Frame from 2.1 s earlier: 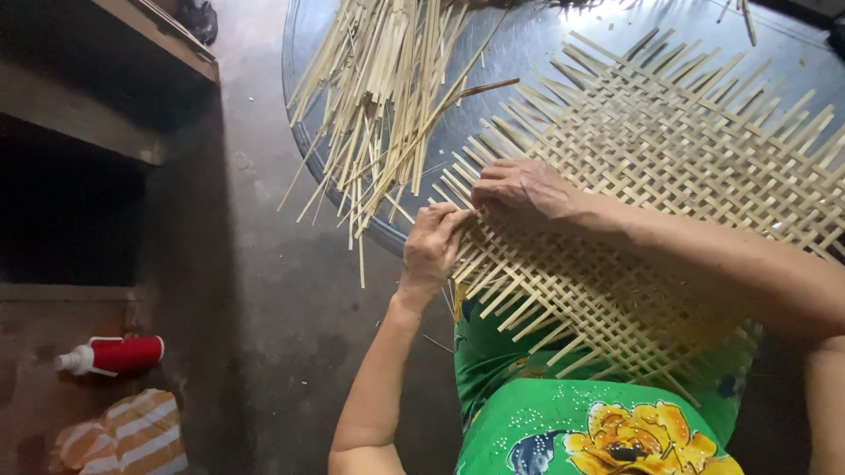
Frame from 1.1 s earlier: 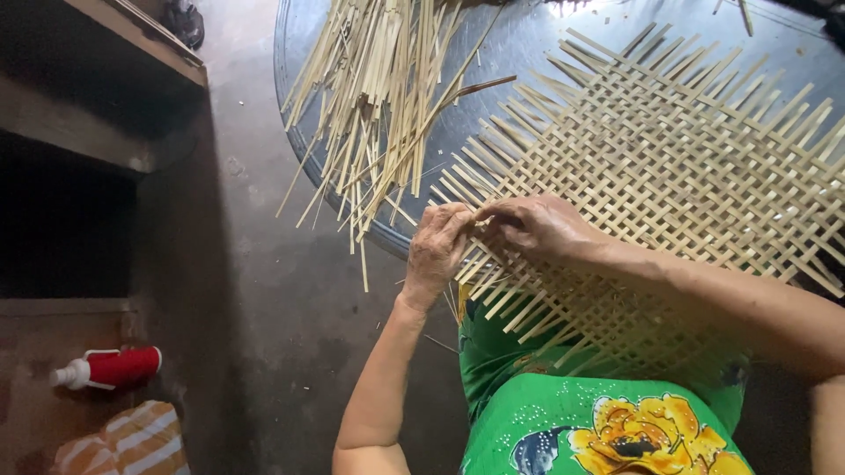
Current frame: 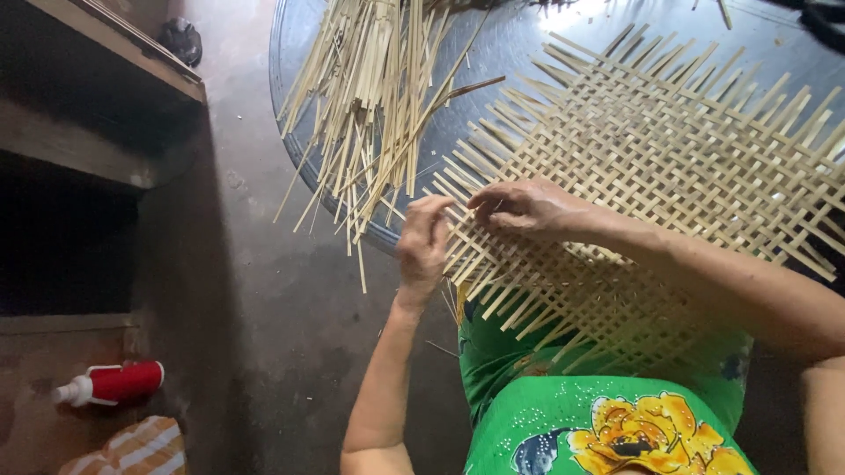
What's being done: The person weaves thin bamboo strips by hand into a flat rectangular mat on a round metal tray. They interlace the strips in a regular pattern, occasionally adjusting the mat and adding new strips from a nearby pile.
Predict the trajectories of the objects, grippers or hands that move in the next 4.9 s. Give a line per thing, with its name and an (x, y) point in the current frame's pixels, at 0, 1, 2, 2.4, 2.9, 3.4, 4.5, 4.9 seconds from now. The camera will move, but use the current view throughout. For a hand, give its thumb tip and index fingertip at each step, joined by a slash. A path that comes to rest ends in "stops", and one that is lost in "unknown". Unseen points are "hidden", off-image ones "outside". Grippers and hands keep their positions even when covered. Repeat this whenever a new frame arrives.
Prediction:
woven bamboo mat: (634, 201) (633, 205) (638, 186) (645, 198) (661, 104) (617, 187) (598, 195) (601, 199)
left hand: (441, 218)/(451, 203) (462, 251)/(449, 234) (427, 166)/(433, 152) (401, 122)/(427, 90) outside (493, 67)/(485, 81) (484, 89)/(486, 88) (473, 108)/(469, 76)
right hand: (492, 219)/(469, 208) (487, 204)/(471, 197) (699, 377)/(668, 351) (719, 281)/(727, 271) outside (758, 117)/(741, 114) (502, 81)/(491, 57) (504, 69)/(489, 58)

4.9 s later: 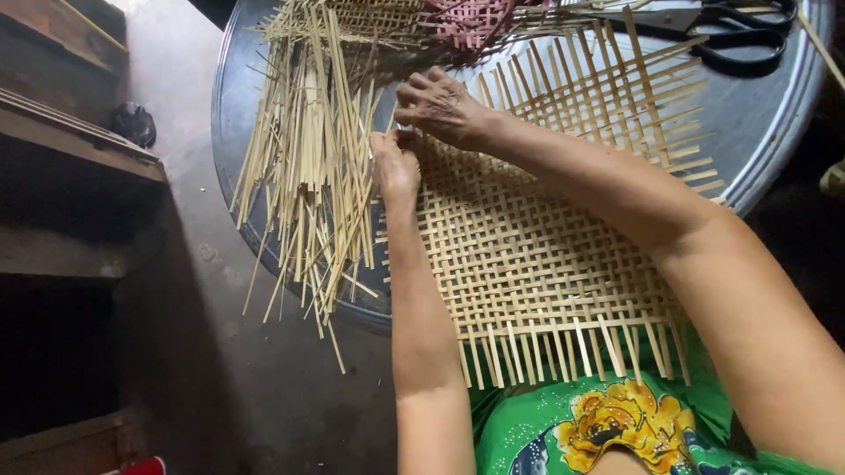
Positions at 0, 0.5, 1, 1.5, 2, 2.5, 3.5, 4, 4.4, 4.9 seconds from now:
left hand: (404, 161)/(393, 132) (407, 156)/(406, 130) (408, 151)/(409, 130) (409, 146)/(410, 132) (410, 146)/(410, 138) (408, 147)/(409, 139) (398, 160)/(410, 134) (410, 144)/(416, 138) (419, 139)/(416, 140) (411, 138)/(415, 140)
right hand: (421, 122)/(404, 116) (421, 124)/(403, 123) (419, 128)/(399, 125) (419, 129)/(401, 126) (409, 132)/(413, 121) (418, 123)/(402, 124) (415, 139)/(410, 136) (420, 128)/(426, 128) (416, 132)/(431, 130) (432, 138)/(436, 127)

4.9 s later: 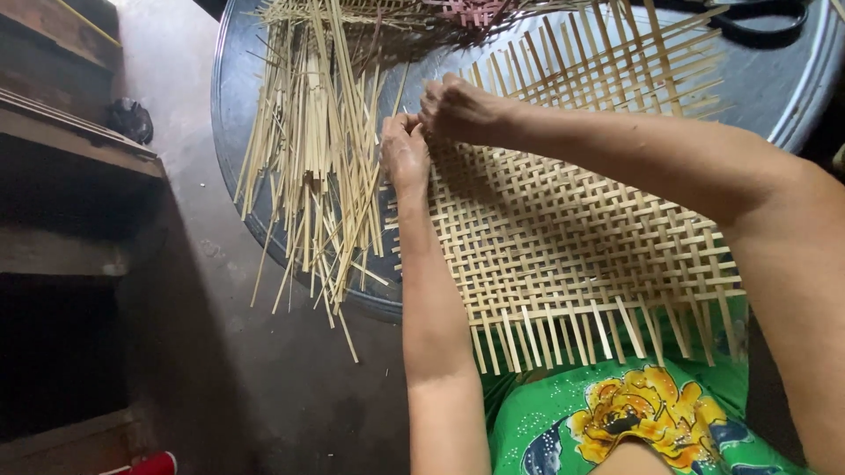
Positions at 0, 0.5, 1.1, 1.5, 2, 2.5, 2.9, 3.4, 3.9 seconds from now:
left hand: (417, 125)/(421, 128) (425, 124)/(424, 122) (411, 130)/(424, 122) (409, 128)/(419, 121) (411, 128)/(414, 123) (415, 136)/(416, 126) (392, 130)/(394, 133) (408, 153)/(405, 156) (405, 151)/(405, 152)
right hand: (439, 125)/(443, 113) (424, 124)/(434, 134) (438, 130)/(435, 131) (431, 139)/(430, 131) (431, 141)/(431, 126) (430, 139)/(425, 126) (424, 137)/(425, 128) (419, 138)/(422, 128) (427, 134)/(422, 132)

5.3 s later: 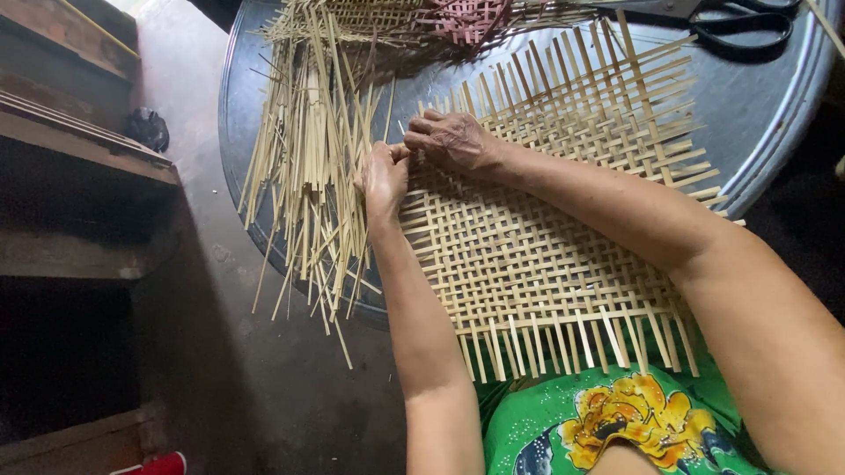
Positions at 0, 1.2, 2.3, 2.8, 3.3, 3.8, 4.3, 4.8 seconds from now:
left hand: (411, 157)/(416, 164) (423, 186)/(418, 176) (429, 187)/(430, 175) outside outside (430, 186)/(438, 173) (414, 135)/(419, 122) (419, 130)/(415, 118)
right hand: (421, 151)/(403, 142) (416, 137)/(411, 135) (450, 93)/(437, 90) (440, 88)/(436, 89) (435, 89)/(434, 89) (436, 87)/(435, 92) (435, 87)/(432, 93) (433, 105)/(434, 118)

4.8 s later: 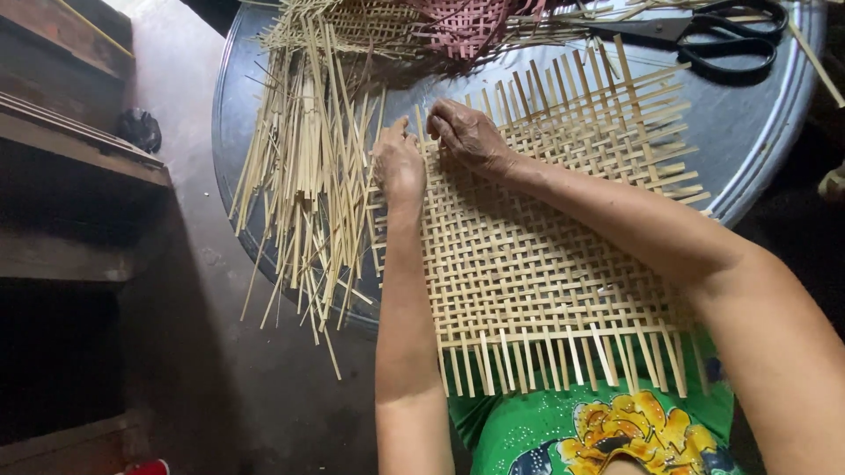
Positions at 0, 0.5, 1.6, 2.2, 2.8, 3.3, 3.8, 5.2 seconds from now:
woven bamboo mat: (539, 228) (542, 234) (536, 233) (538, 233) (552, 236) stops
left hand: (418, 140)/(414, 128) (420, 143)/(419, 141) (403, 133)/(411, 136) (428, 132)/(412, 126) (433, 141)/(430, 135) (430, 143)/(431, 137) (434, 138)/(434, 139) (436, 140)/(434, 143)
right hand: (433, 116)/(434, 129) (427, 118)/(422, 121) (436, 120)/(412, 117) (425, 100)/(417, 101) (435, 129)/(413, 128) (432, 134)/(415, 134) (434, 118)/(440, 132) (439, 130)/(452, 142)

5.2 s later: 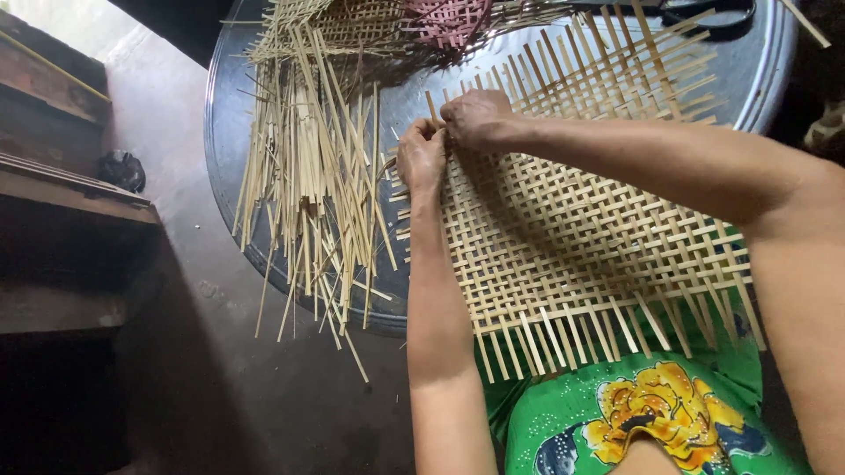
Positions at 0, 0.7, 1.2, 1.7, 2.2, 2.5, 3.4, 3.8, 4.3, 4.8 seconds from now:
left hand: (444, 131)/(442, 134) (441, 132)/(444, 131) (433, 128)/(441, 135) (432, 124)/(439, 131) (428, 126)/(438, 128) (426, 128)/(439, 129) (415, 145)/(418, 134) (414, 146)/(423, 145) (414, 146)/(425, 148) (415, 152)/(430, 150)
right hand: (445, 121)/(459, 133) (445, 147)/(448, 137) (446, 123)/(446, 120) (452, 139)/(439, 130) (447, 134)/(443, 127) (447, 136)/(443, 132) (443, 141)/(446, 135) (445, 140)/(446, 134) (442, 143)/(443, 136) (442, 151)/(442, 142)

